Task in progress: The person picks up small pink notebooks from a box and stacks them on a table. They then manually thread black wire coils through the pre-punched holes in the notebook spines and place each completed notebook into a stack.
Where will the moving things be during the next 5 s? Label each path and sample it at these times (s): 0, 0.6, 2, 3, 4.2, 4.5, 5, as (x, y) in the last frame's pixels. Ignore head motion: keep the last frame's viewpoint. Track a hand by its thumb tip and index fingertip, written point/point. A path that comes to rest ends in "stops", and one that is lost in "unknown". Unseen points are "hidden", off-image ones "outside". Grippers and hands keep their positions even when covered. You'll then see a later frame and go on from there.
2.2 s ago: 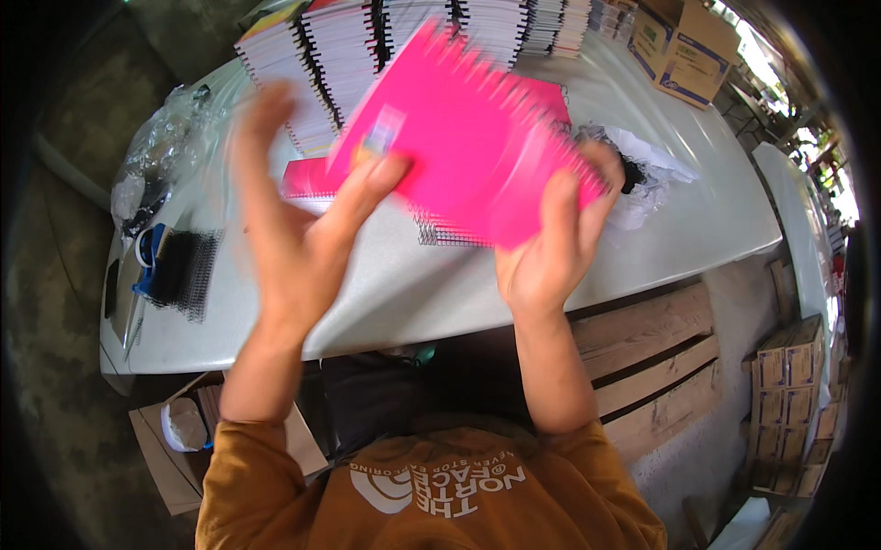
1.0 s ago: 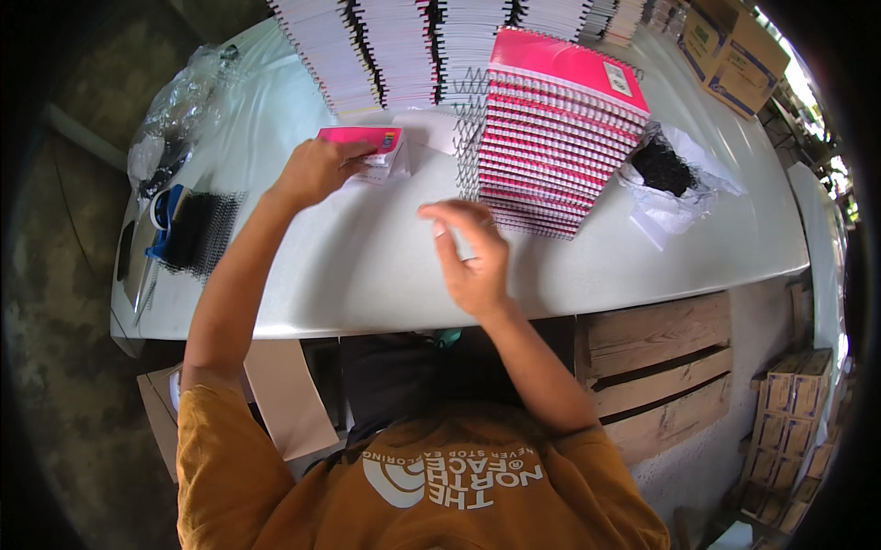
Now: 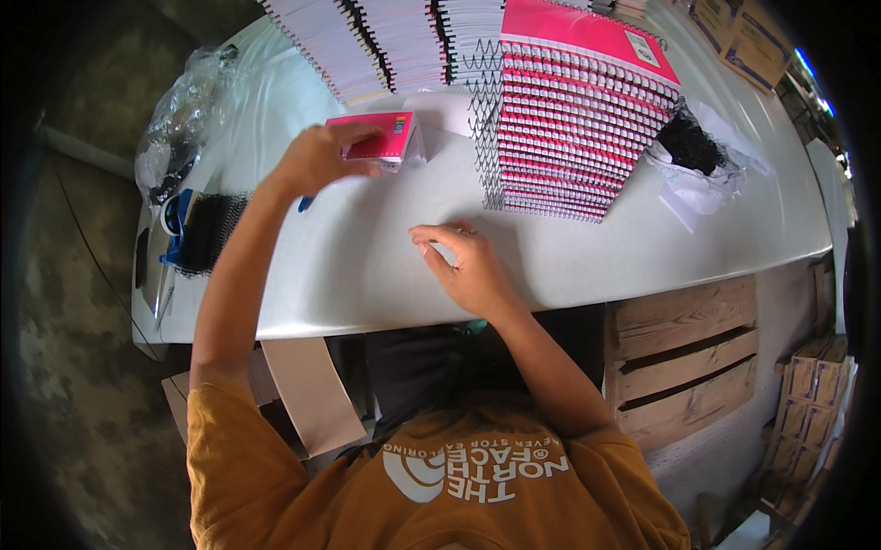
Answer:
pink punched notebook: (369, 135) (347, 134) (377, 124) (384, 130) (344, 111) (418, 230) (418, 240)
small stack of unbound pink notebooks: (379, 154) (356, 154) (388, 145) (398, 158) stops
left hand: (374, 172)/(371, 125) (364, 96)/(326, 121) (398, 161)/(392, 115) (380, 152)/(385, 128) (338, 154)/(328, 134) (361, 253)/(329, 206) (384, 256)/(379, 232)
right hand: (425, 249)/(417, 235) (378, 210)/(427, 159) (316, 273)/(312, 246) (317, 270)/(309, 240) (416, 175)/(361, 198) (437, 224)/(426, 191) (435, 243)/(448, 213)

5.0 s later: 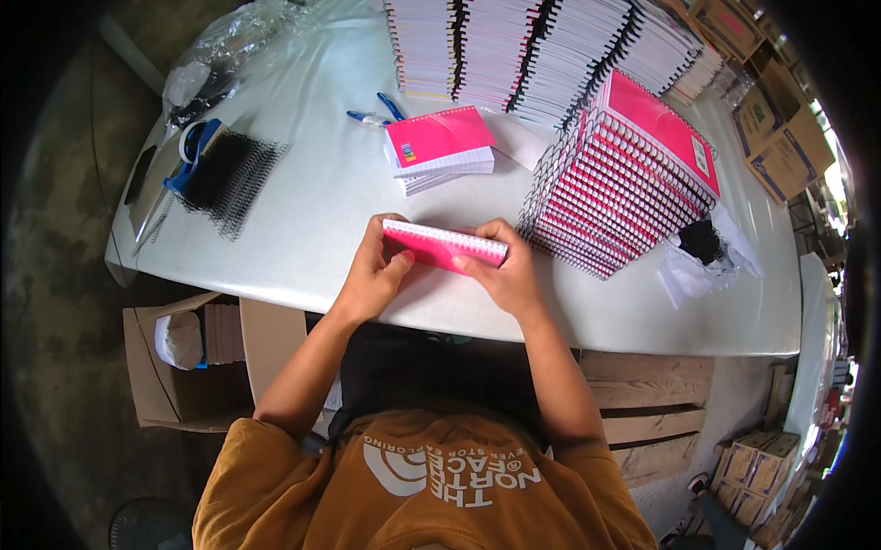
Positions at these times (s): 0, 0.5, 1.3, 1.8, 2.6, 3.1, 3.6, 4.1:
pink punched notebook: (443, 246) (442, 249) (457, 250) (455, 254) (447, 270) stops
black wire coil: hidden hidden (366, 230) (349, 245) (337, 249) (338, 244) (348, 245) (334, 255)
small bunch of black wire coils: hidden (253, 191) (285, 201) stops
left hand: (404, 251)/(407, 227) (280, 176)/(263, 173) (393, 219)/(384, 234) (394, 230)/(387, 220) (390, 246)/(393, 229) (388, 246)/(393, 242) (385, 256)/(395, 236) (376, 267)/(383, 257)
right hand: (460, 254)/(480, 231) (455, 260)/(447, 234) (467, 261)/(459, 237) (464, 268)/(454, 243) (457, 280)/(446, 255) (458, 278)/(443, 254) (457, 280)/(441, 261) (455, 282)/(441, 262)

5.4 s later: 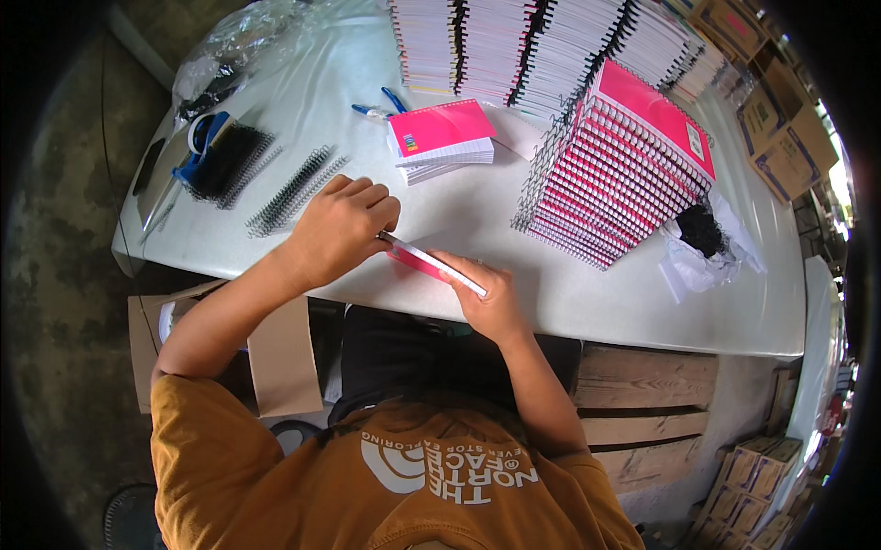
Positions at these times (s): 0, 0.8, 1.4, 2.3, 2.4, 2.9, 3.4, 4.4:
pink punched notebook: (432, 265) (416, 287) (404, 278) (397, 262) (397, 260) (649, 174) (653, 113) (657, 109)
black wire coil: (344, 243) (345, 235) (371, 251) (377, 241) (377, 240) (647, 163) (638, 130) (643, 123)
left hand: (383, 250)/(394, 200) (409, 347)/(377, 264) (419, 365)/(407, 282) (436, 291)/(446, 271) (437, 288)/(446, 271) (584, 135)/(595, 86) (588, 57)/(574, 79) (428, 157)/(437, 135)
right hand: (449, 275)/(438, 248) (428, 298)/(416, 270) (415, 299)/(422, 248) (415, 285)/(455, 213) (416, 284)/(454, 213) (664, 202)/(695, 174) (695, 157)/(702, 143) (467, 259)/(469, 234)

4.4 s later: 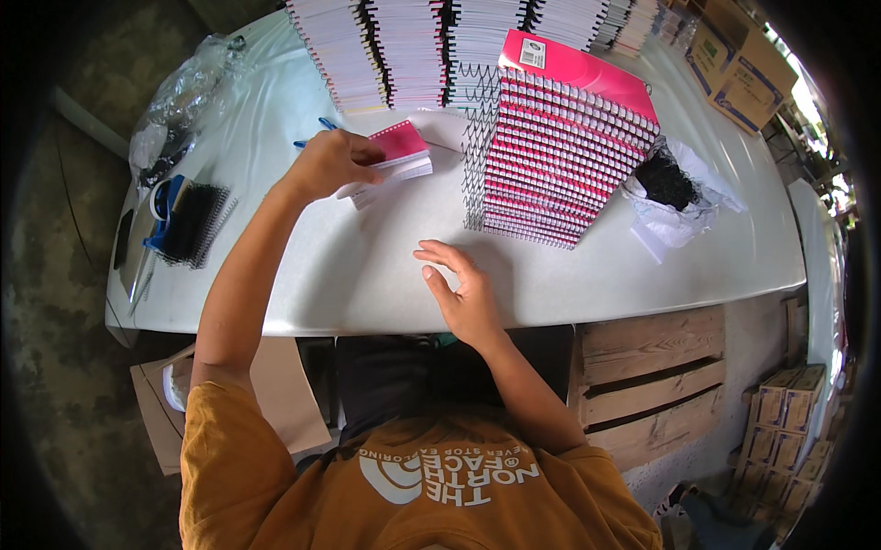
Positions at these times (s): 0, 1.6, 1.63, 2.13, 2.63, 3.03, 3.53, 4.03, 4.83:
pink punched notebook: (381, 148) (426, 251) (425, 251) (422, 262) (419, 270) (422, 268) (410, 276) (409, 273) (471, 281)
black wire coil: hidden (324, 259) (325, 258) (309, 267) (293, 290) (295, 288) (299, 292) (300, 295) (365, 268)
left hand: (371, 178)/(376, 154) (349, 244)/(347, 252) (351, 243)/(348, 251) (356, 255)/(355, 226) (346, 255)/(358, 258) (356, 260)/(362, 238) (354, 257)/(355, 259) (352, 261)/(359, 243) (414, 261)/(422, 243)
right hand: (427, 270)/(424, 245) (439, 261)/(427, 237) (439, 261)/(427, 237) (437, 272)/(420, 250) (432, 284)/(416, 263) (435, 278)/(419, 256) (425, 285)/(405, 263) (421, 283)/(402, 260) (482, 292)/(475, 265)

